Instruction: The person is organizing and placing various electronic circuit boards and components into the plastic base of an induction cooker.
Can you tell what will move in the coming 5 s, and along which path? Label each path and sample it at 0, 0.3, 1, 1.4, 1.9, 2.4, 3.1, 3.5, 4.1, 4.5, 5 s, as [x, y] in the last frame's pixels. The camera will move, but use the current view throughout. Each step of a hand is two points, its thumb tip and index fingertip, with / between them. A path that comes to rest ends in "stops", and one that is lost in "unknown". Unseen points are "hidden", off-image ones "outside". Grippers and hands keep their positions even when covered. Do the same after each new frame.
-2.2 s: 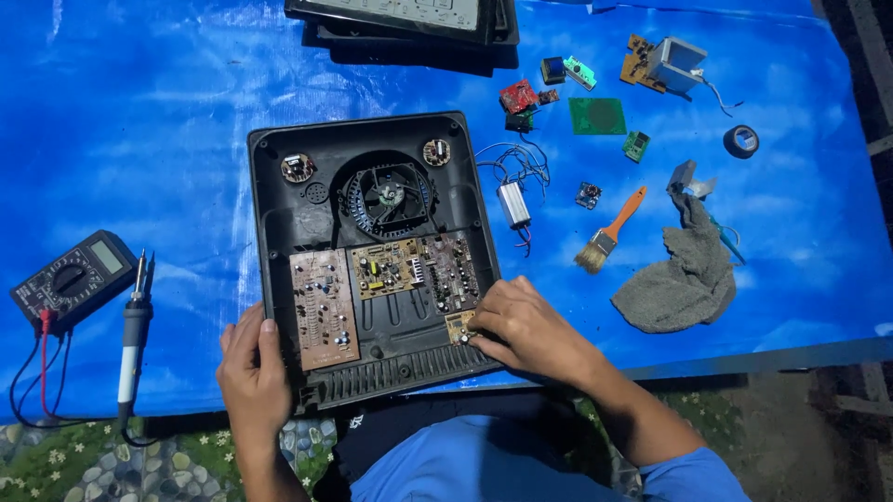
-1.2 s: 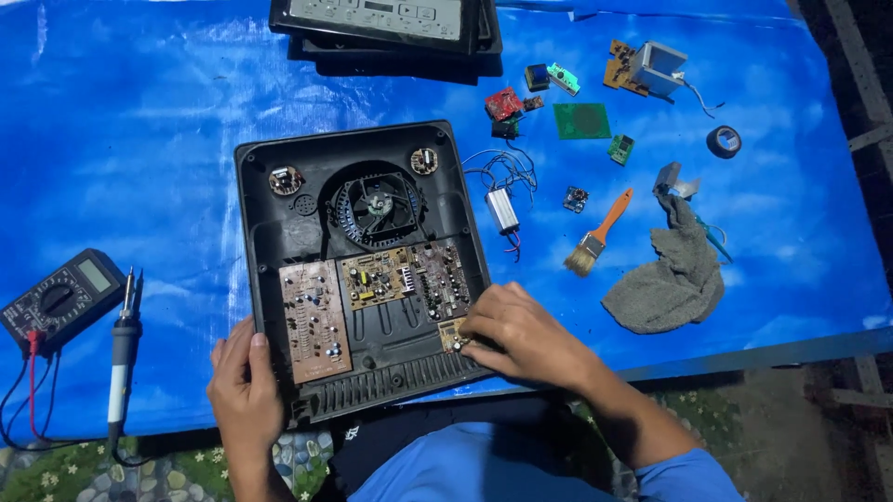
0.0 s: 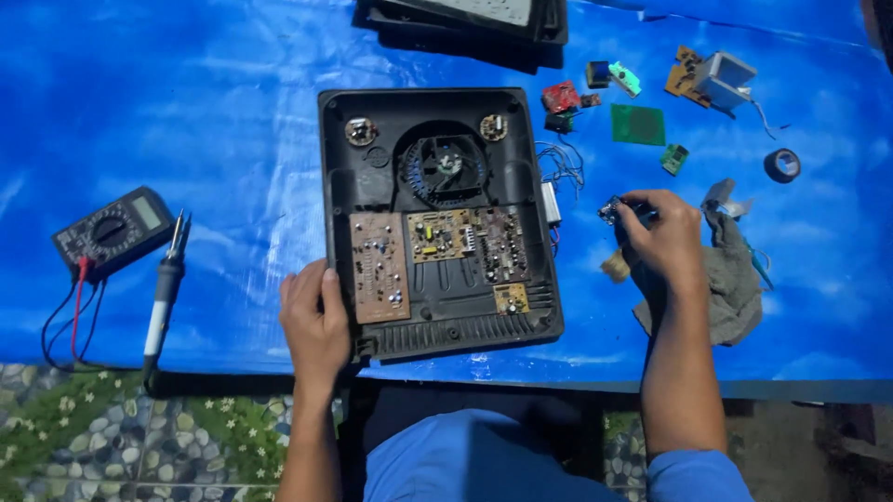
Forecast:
red circuit board: [560, 98] [560, 98] [560, 98] [560, 98] [560, 98] [556, 121] [569, 120] [431, 122] [363, 167] [370, 170] [371, 166]
right hand: [621, 205]/[624, 198] [605, 221]/[612, 197] [591, 228]/[594, 204] [622, 169]/[642, 130] [594, 145]/[613, 103] [543, 125]/[547, 120] [583, 86]/[568, 96] [426, 148]/[416, 92] [369, 172]/[366, 148] [387, 168]/[386, 151] [384, 161]/[385, 147]

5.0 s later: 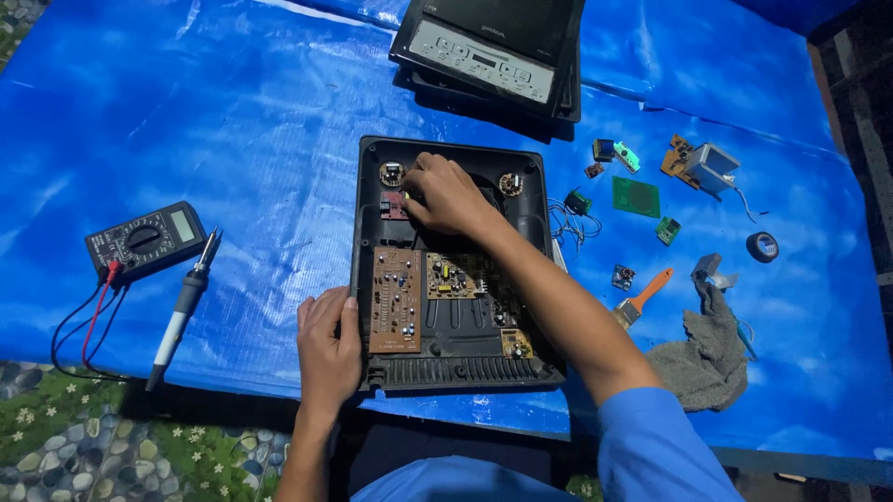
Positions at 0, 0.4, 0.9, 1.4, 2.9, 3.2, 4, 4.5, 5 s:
green circuit board with black relays: [578, 201] [578, 201] [578, 201] [578, 201] [578, 201] [588, 220] [603, 221] [600, 209] [535, 209]
right hand: [407, 203]/[408, 190] [409, 201]/[408, 187] [406, 200]/[407, 188] [406, 198]/[408, 183] [602, 204]/[594, 200] [569, 228]/[578, 205] [583, 229]/[595, 209] [584, 215]/[593, 185] [517, 211]/[524, 198]

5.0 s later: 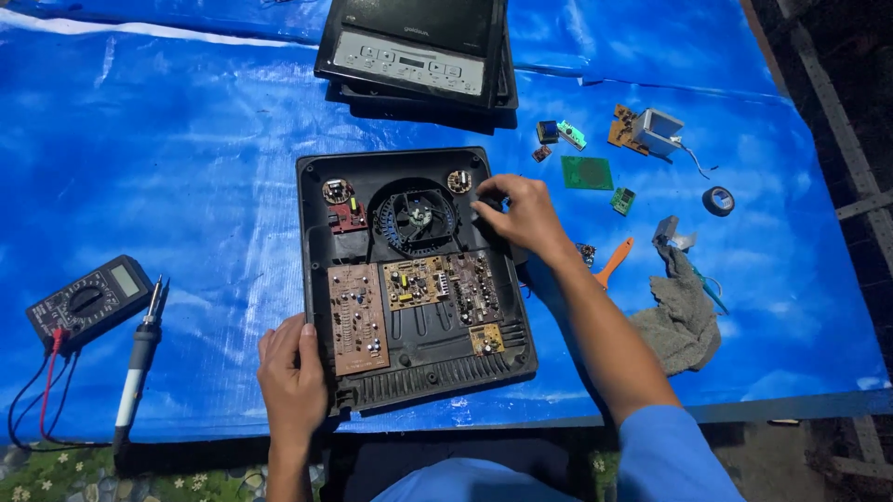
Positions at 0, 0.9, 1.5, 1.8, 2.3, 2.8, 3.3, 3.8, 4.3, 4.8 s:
green circuit board with black relays: [488, 202] [468, 215] stops
small blue and yellow transformer: [547, 131] [547, 131] [547, 131] [547, 131] [547, 131] [547, 131] [544, 140] [391, 192] [343, 240] [347, 242]
narrow green and brown circuit board: [572, 134] [572, 134] [572, 134] [572, 134] [572, 134] [568, 139] [567, 144] [566, 152] stops
right hand: [474, 206]/[478, 192] [475, 230]/[467, 200] [472, 234]/[464, 197] [472, 234]/[466, 198] [516, 190]/[522, 158] [563, 150]/[571, 132] [538, 147]/[543, 130] [405, 207]/[385, 182] [375, 257]/[326, 235] [369, 251]/[336, 234]

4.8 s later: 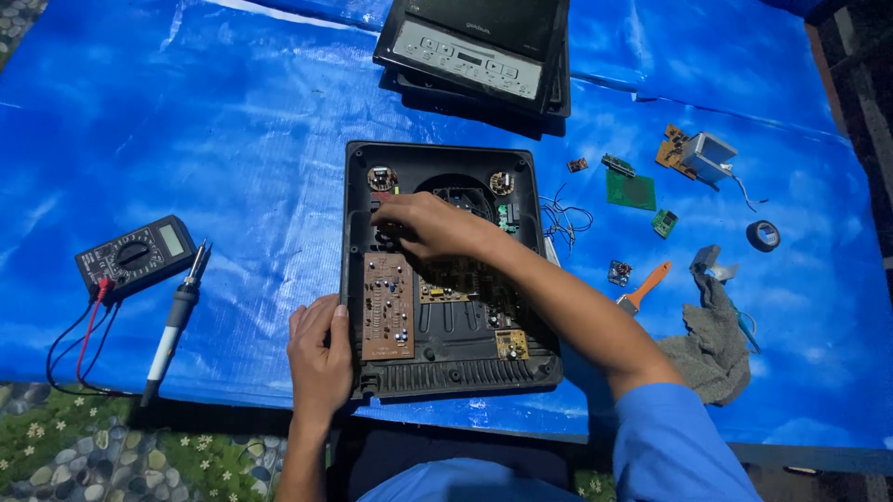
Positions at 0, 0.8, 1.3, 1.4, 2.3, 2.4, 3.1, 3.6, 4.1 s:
small blue and yellow transformer: [386, 230] [382, 219] [379, 221] [380, 220] [376, 221] [378, 221] [376, 208] [379, 202] [384, 199]
right hand: [402, 241]/[372, 220] [394, 215]/[374, 191] [394, 223]/[374, 196] [394, 221]/[374, 195] [393, 223]/[372, 198] [392, 225]/[372, 197] [395, 212]/[373, 185] [399, 210]/[395, 184] [398, 205]/[377, 178]

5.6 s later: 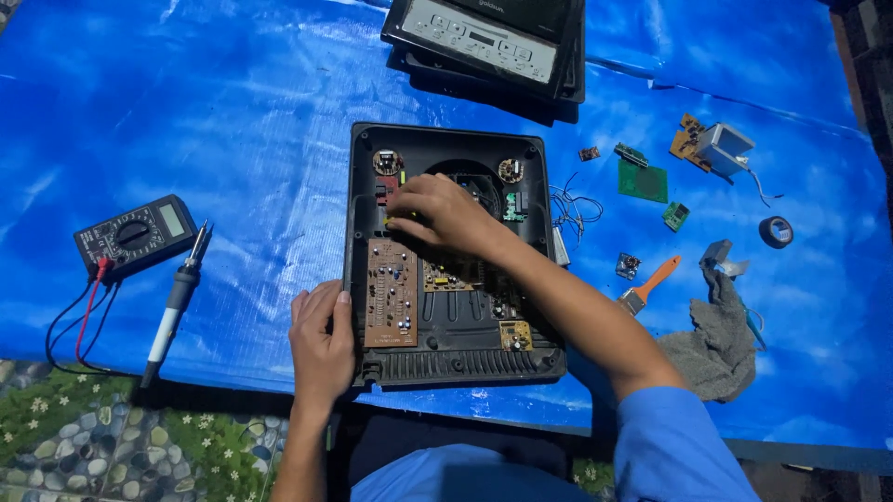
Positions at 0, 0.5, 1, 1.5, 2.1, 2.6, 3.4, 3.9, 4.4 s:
small dark blue square module: [628, 265] [628, 265] [628, 265] [628, 265] [619, 264] [613, 264] [605, 263] [567, 271] [609, 262]
right hand: [387, 225]/[388, 213] [390, 221]/[384, 213] [396, 224]/[381, 198] [392, 232]/[378, 197] [605, 236]/[609, 199] [616, 271]/[618, 252] [609, 267]/[611, 248] [572, 278]/[572, 258] [632, 238]/[638, 219]

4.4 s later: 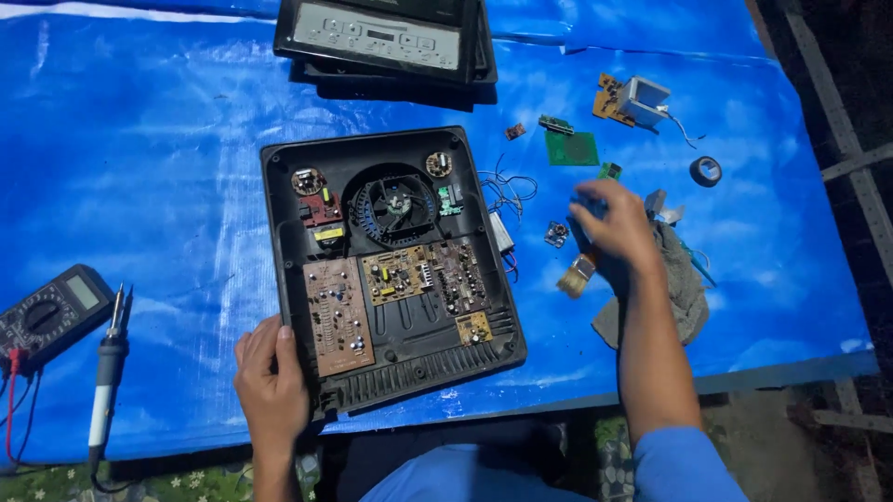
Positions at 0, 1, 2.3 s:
narrow green and brown circuit board: [555, 125] [540, 155] [539, 189]
left hand: [285, 333]/[297, 317] [279, 334]/[289, 318] [271, 335]/[278, 325]
right hand: [572, 206]/[574, 186] [548, 162]/[545, 140] [609, 200]/[619, 166]

